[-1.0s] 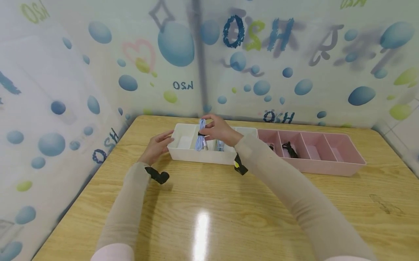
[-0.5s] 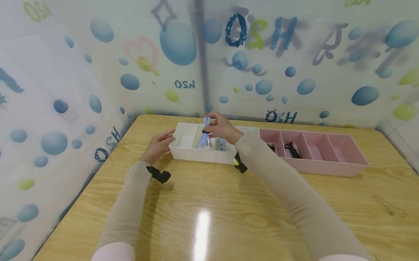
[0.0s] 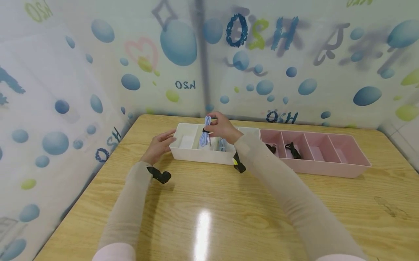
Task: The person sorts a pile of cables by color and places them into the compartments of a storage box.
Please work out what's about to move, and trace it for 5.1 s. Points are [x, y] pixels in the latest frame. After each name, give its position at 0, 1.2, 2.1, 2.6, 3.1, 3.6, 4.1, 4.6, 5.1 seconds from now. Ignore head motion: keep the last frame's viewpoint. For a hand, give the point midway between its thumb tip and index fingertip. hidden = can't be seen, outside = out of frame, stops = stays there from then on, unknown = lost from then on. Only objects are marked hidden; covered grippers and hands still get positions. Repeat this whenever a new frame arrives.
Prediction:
light blue coiled cable with black strap: [206, 132] [204, 135] [202, 136] [200, 137] [198, 138] [199, 140] stops
right hand: [202, 122] [201, 126] [198, 128] [196, 131] stops

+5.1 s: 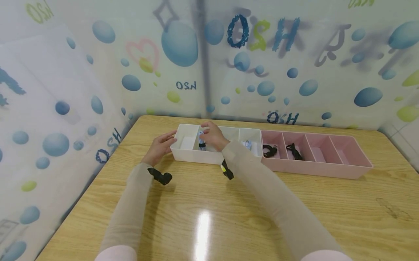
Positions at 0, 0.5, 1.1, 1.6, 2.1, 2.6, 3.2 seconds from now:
right hand: [196, 131] [197, 131] [201, 136] [206, 143] [220, 149] [236, 151] [249, 154]

